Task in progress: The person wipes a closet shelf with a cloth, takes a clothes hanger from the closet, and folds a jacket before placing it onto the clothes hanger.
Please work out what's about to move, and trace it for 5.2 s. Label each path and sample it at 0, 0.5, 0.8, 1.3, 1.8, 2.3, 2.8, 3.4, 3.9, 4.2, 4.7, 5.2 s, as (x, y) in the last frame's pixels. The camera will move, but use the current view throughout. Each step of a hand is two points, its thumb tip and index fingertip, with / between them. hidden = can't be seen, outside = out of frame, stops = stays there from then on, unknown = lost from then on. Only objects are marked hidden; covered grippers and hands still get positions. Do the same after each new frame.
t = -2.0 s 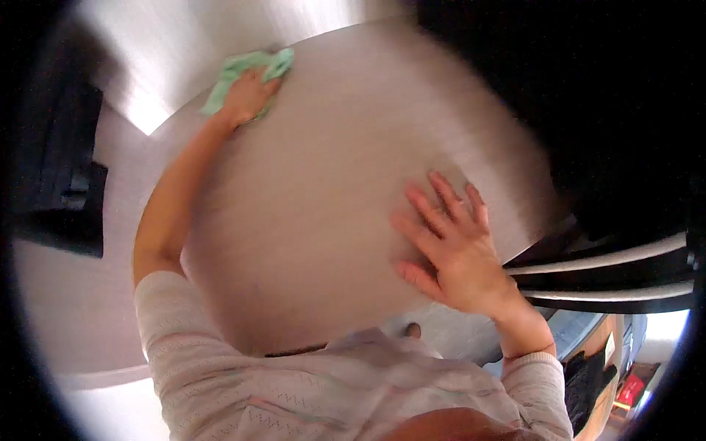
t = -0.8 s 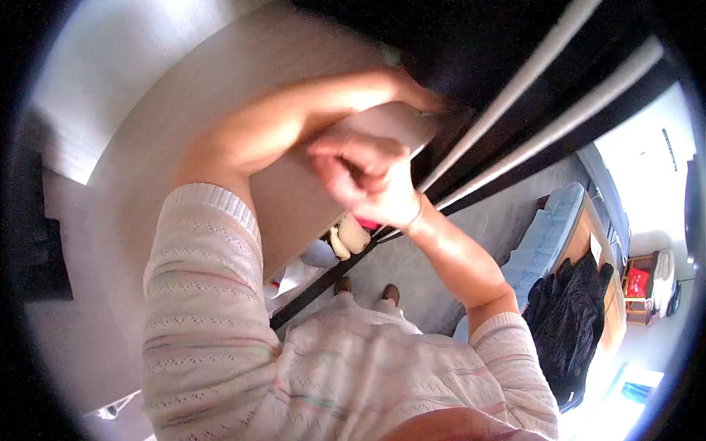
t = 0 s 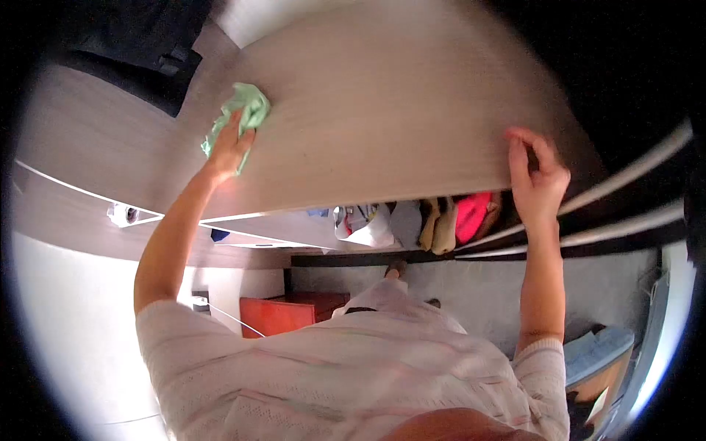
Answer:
light green cloth: (238, 119) (234, 58) (288, 33) outside outside (302, 42) (293, 130) (567, 172) (280, 66) (307, 20) (484, 6) (544, 64)
left hand: (256, 128)/(248, 108) (249, 58)/(246, 58) (303, 36)/(301, 38) (477, 10)/(475, 5) outside (301, 34)/(292, 31) (333, 143)/(303, 114) (572, 228)/(565, 165) (307, 66)/(284, 64) (331, 22)/(314, 32) (513, 29)/(490, 8) (638, 174)/(639, 148)
right hand: (515, 143)/(514, 135) (507, 160)/(501, 148) (511, 164)/(506, 151) (495, 153)/(486, 138) (582, 176)/(576, 162) (625, 178)/(620, 167) (626, 185)/(625, 177) (637, 213)/(637, 203) (630, 205)/(628, 195) (639, 216)/(637, 206) (630, 212)/(632, 202) (633, 249)/(633, 240)

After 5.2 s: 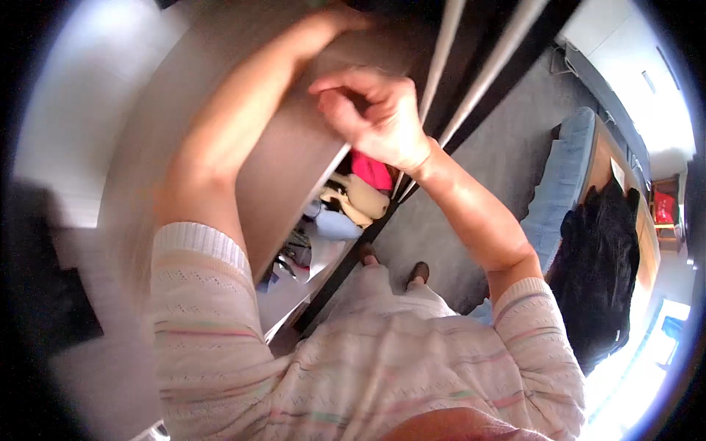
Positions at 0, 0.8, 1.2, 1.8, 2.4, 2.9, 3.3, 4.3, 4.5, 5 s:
light green cloth: (206, 62) (363, 94) (309, 185) (118, 240) (107, 180) (135, 228) (436, 285) (558, 275) (545, 273) (522, 301)
left hand: (349, 21)/(340, 1) (362, 103)/(380, 84) (305, 195)/(321, 163) (128, 246)/(118, 242) (117, 180)/(119, 185) (148, 231)/(139, 224) (406, 298)/(423, 269) (553, 255)/(563, 257) (537, 259)/(543, 261) (535, 309)/(533, 297)
right hand: (335, 100)/(323, 96) (461, 269)/(456, 264) (420, 281)/(413, 277) (420, 285)/(413, 282) (423, 299)/(420, 294) (461, 310)/(457, 307) (524, 311)/(520, 308) (574, 277)/(568, 271) (564, 274)/(557, 267) (533, 298)/(525, 291)

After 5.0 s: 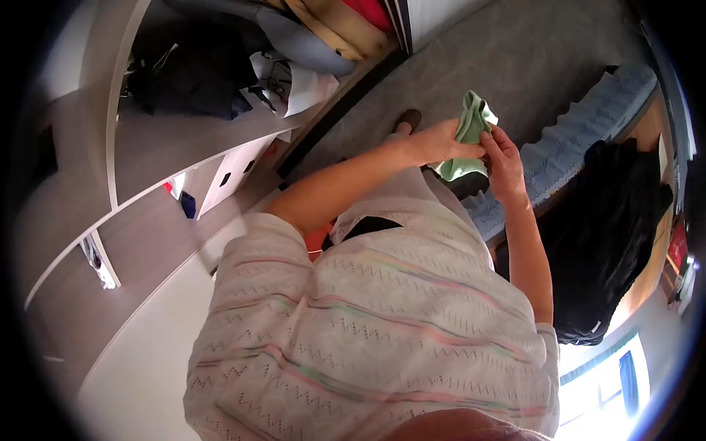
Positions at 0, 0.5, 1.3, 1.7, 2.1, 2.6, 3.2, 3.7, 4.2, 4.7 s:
light green cloth: (469, 135) (473, 164) (536, 51) (604, 62) (585, 96) (584, 71) (573, 82) (597, 98) (610, 98) (628, 87)
black fur-collared jacket: (601, 237) (601, 237) (601, 237) (601, 237) (625, 248) (605, 230) (602, 221) (600, 213) stops
left hand: (484, 148)/(489, 138) (465, 167)/(477, 160) (541, 48)/(543, 50) (607, 62)/(608, 62) (587, 97)/(587, 99) (587, 75)/(586, 76) (575, 81)/(574, 82) (600, 100)/(598, 100) (613, 102)/(612, 100) (626, 81)/(622, 82)
right hand: (487, 137)/(479, 126) (517, 206)/(510, 195) (577, 218)/(572, 211) (571, 318)/(566, 325) (605, 276)/(606, 287) (599, 233)/(606, 244) (604, 210)/(609, 215) (602, 209)/(610, 211) (606, 205)/(610, 206) (639, 94)/(630, 88)

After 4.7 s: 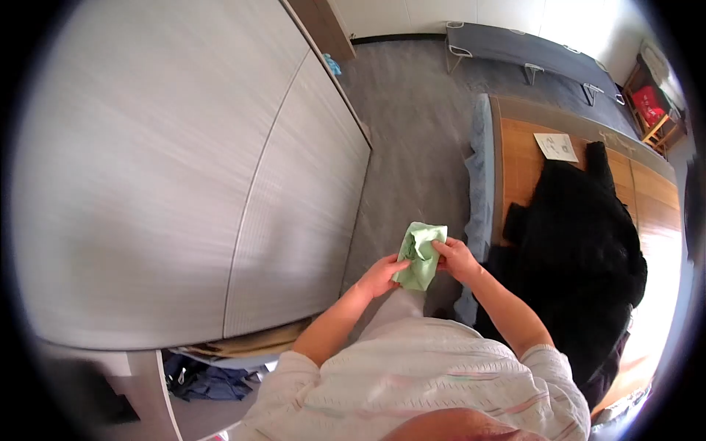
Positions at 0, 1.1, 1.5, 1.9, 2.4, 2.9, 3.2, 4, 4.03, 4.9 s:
light green cloth: (419, 255) outside outside hidden hidden hidden hidden hidden hidden hidden
left hand: (406, 262)/(414, 254) (355, 165)/(355, 169) (374, 195)/(376, 195) (362, 260)/(360, 260) (345, 343)/(341, 340) (323, 392)/(332, 390) (252, 430)/(249, 425) (154, 430)/(150, 427) stops
right hand: (435, 240)/(428, 242) outside outside outside (151, 169)/(132, 180) (97, 305)/(88, 318) (85, 373)/(79, 381) unknown

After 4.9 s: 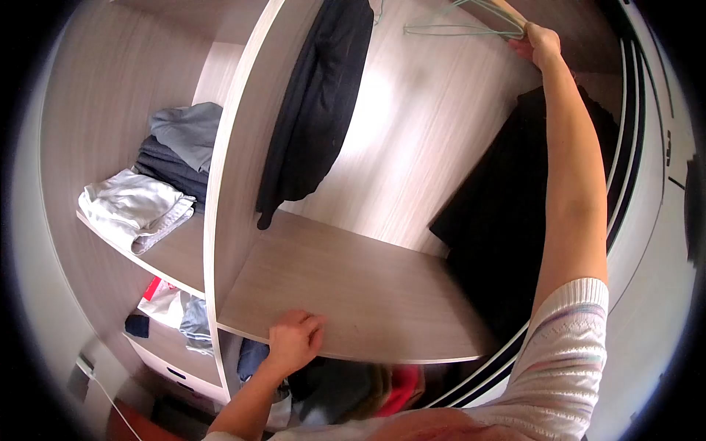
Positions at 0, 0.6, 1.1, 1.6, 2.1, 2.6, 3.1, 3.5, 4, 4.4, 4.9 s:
mint green clothes hanger: (469, 20) (464, 25) (458, 17) (499, 45) (447, 259) (500, 430) outside hidden hidden hidden hidden
left hand: (318, 330)/(321, 321) (319, 330)/(321, 320) (316, 329)/(319, 320) (314, 330)/(317, 319) (355, 325)/(348, 296) (512, 389)/(521, 362) (552, 412)/(556, 413) outside unknown
right hand: (522, 24)/(519, 32) (507, 36)/(503, 40) (503, 25)/(497, 27) (542, 72)/(533, 72) (526, 345)/(512, 348) outside outside unknown

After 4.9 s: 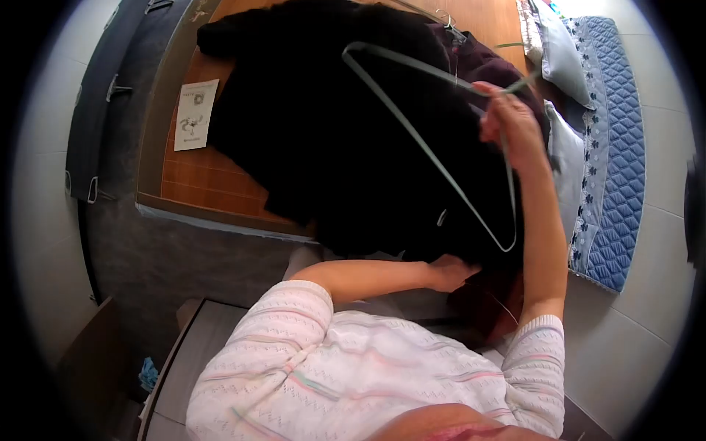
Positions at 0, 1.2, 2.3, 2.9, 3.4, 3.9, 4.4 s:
mint green clothes hanger: (458, 127) (435, 166) (521, 248) (563, 257) (562, 172) hidden hidden
black fur-collared jacket: (347, 132) (379, 135) (449, 219) (466, 224) (502, 250) (66, 133) hidden
left hand: (458, 281)/(471, 262) (449, 12)/outside (416, 129)/(445, 106) (528, 243)/(555, 215) (332, 280)/(401, 242) unknown
right hand: (497, 94)/(478, 93) (476, 167)/(464, 153) (556, 247)/(563, 233) (514, 229)/(532, 221) (579, 242)/(583, 229) unknown

